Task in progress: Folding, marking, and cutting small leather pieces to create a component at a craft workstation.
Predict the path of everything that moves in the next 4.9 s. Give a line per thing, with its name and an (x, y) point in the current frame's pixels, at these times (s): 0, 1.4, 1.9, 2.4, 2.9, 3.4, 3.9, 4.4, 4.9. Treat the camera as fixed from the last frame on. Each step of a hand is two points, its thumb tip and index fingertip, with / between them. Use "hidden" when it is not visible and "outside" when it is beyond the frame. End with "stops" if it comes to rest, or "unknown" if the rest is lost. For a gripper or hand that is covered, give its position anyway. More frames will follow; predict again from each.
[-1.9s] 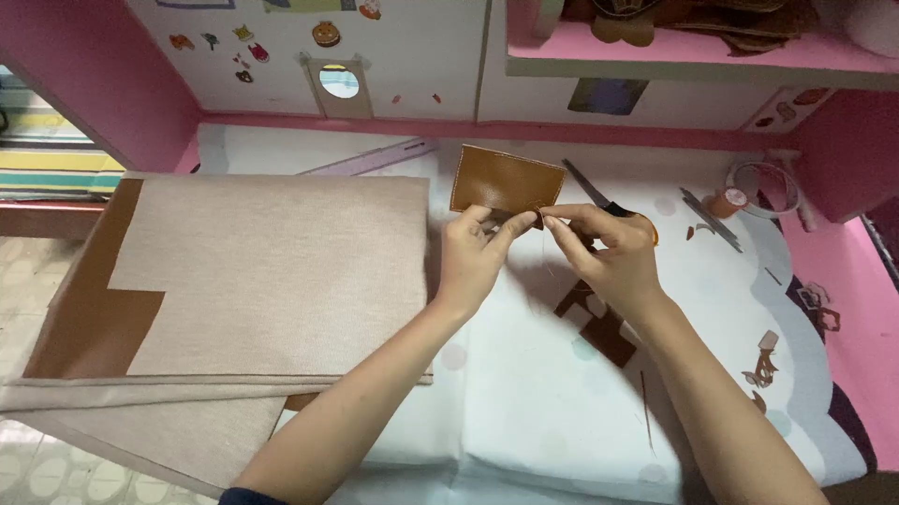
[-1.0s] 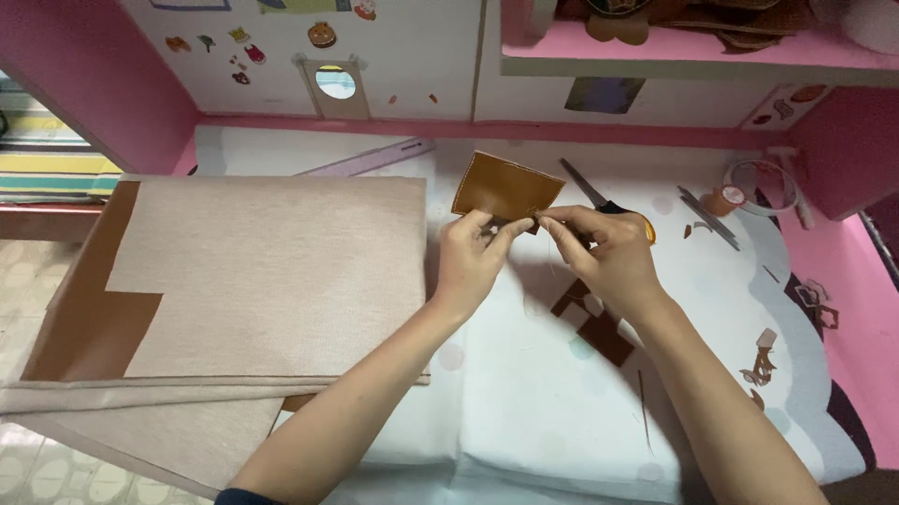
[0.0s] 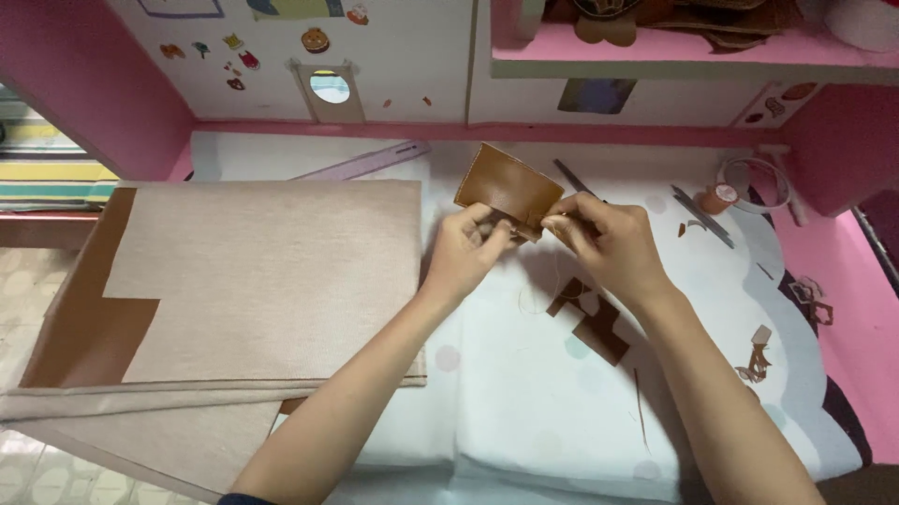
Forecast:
small brown stitched leather pouch: (510, 189) (507, 193) (508, 193) (508, 194) (505, 189) (506, 191) (506, 193) (496, 175) (522, 186)
left hand: (515, 225)/(520, 220) (525, 232)/(513, 217) (529, 237)/(514, 224) (531, 236)/(516, 223) (524, 231)/(508, 222) (526, 235)/(511, 227) (528, 237)/(509, 231) (504, 206)/(512, 191) (544, 241)/(552, 201)
right hand: (552, 219)/(549, 218) (553, 223)/(552, 221) (545, 223)/(545, 229) (540, 225)/(543, 229) (545, 227)/(546, 226) (542, 228)/(541, 228) (538, 224)/(539, 226) (629, 186)/(618, 174) (554, 206)/(551, 211)

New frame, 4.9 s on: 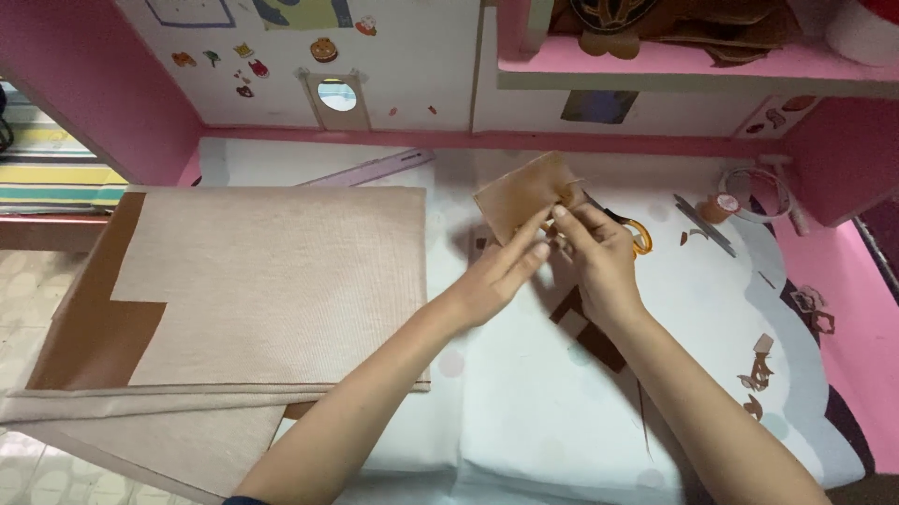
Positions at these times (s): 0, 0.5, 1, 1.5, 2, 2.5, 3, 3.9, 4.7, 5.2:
small brown stitched leather pouch: (525, 194) (555, 211) (518, 245) (519, 246) (519, 246) (515, 245) (522, 244) (516, 238) stops
sewing needle with thread: hidden hidden (536, 221) (537, 224) (537, 224) (550, 209) (569, 209) (606, 188) (583, 193) (624, 174)
left hand: (547, 248)/(555, 208) (531, 228)/(511, 188) (521, 224)/(516, 216) (521, 223)/(516, 217) (522, 223)/(516, 217) (518, 219)/(511, 214) (519, 221)/(512, 214) (514, 218)/(505, 208) (506, 214)/(497, 203) (513, 219)/(503, 207)
right hand: (556, 213)/(553, 218) (584, 204)/(578, 197) (536, 225)/(542, 218) (541, 230)/(542, 228) (539, 229)/(546, 230) (556, 214)/(562, 211) (604, 185)/(601, 186) (609, 182)/(608, 184) (598, 191)/(592, 189) (630, 179)/(627, 179)

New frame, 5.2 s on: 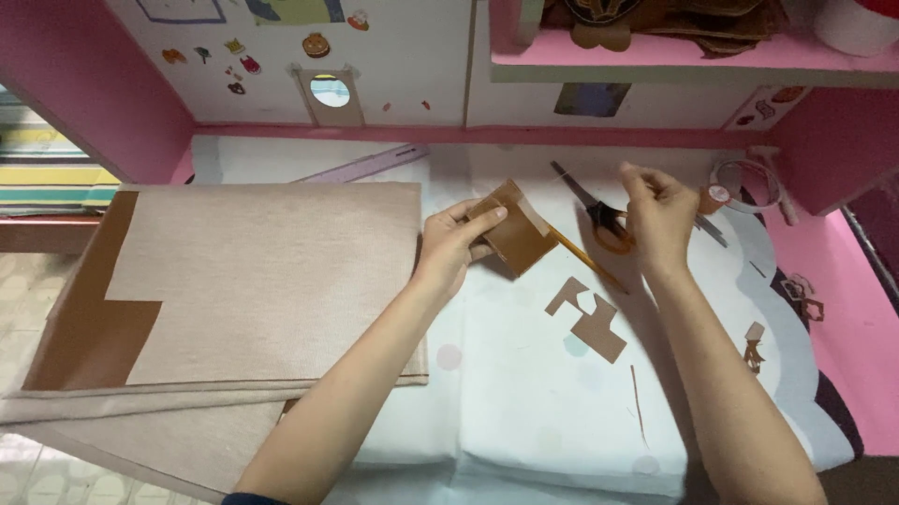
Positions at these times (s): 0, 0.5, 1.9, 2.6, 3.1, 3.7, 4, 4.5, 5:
small brown stitched leather pouch: (514, 230) (526, 248) (525, 245) (515, 224) (500, 217) (507, 224) (511, 226) (515, 235) (524, 241)
sewing needle with thread: (618, 167) (541, 219) (580, 195) (580, 186) (603, 160) (533, 207) (528, 212) stops
left hand: (508, 213)/(498, 201) (522, 227)/(515, 210) (521, 227)/(514, 212) (499, 201)/(500, 197) (480, 191)/(481, 191) (488, 200)/(489, 195) (493, 201)/(495, 195) (500, 206)/(503, 197) (512, 213)/(512, 205)
right hand: (623, 171)/(620, 172) (544, 219)/(543, 215) (589, 193)/(588, 198) (589, 186)/(590, 190) (620, 175)/(601, 163) (545, 209)/(543, 203) (533, 220)/(532, 212) stops

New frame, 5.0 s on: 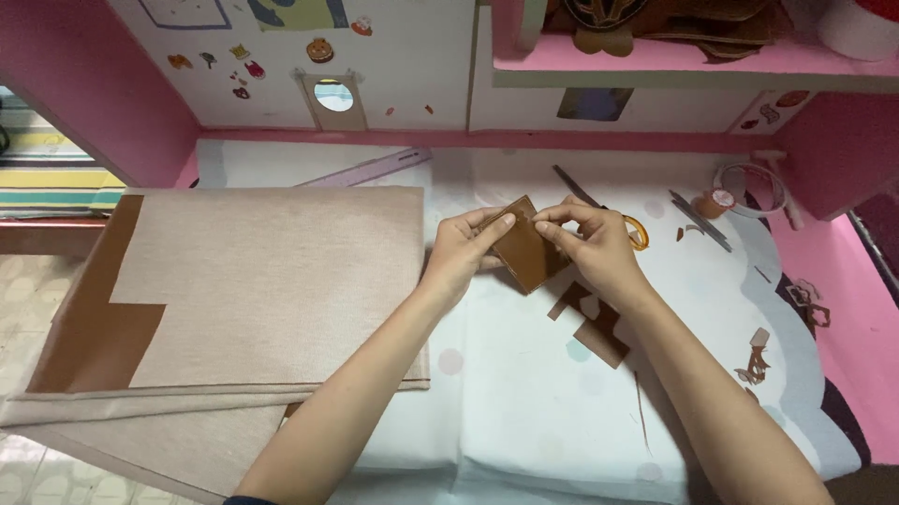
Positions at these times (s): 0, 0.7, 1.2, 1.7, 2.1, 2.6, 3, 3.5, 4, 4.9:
left hand: (515, 217)/(515, 209) (519, 218)/(515, 211) (520, 219)/(516, 212) (518, 219)/(516, 215) (522, 224)/(519, 220) (519, 226)/(521, 224) stops

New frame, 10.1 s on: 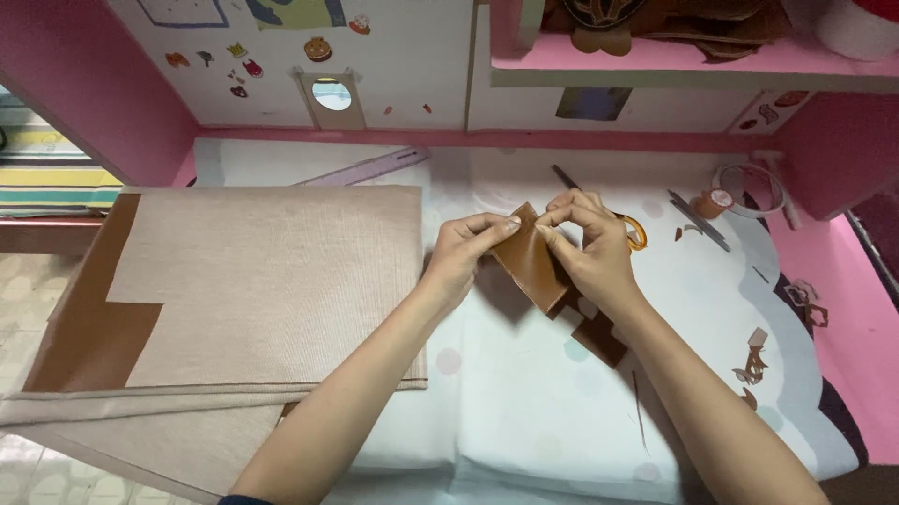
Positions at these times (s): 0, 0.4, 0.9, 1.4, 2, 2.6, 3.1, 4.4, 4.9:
small brown stitched leather pouch: (531, 258) (512, 256) (512, 233) (480, 221) (500, 260) (501, 266) (499, 263) (503, 268) (496, 236)
sewing needle with thread: (535, 224) (528, 230) hidden hidden (528, 229) (535, 222) (533, 229) (612, 212) (564, 203)
left hand: (519, 224)/(519, 225) (508, 215)/(510, 218) (521, 216)/(520, 216) (494, 206)/(483, 196) (528, 252)/(526, 234) (529, 259)/(527, 244) (528, 256)/(526, 237) (527, 266)/(526, 247) (514, 227)/(509, 217)
right hand: (536, 229)/(538, 230) (525, 235)/(529, 234) (537, 219)/(541, 219) (575, 198)/(564, 180) (528, 232)/(529, 234) (531, 221)/(538, 229) (529, 228)/(531, 238) (649, 161)/(633, 160) (585, 197)/(568, 204)

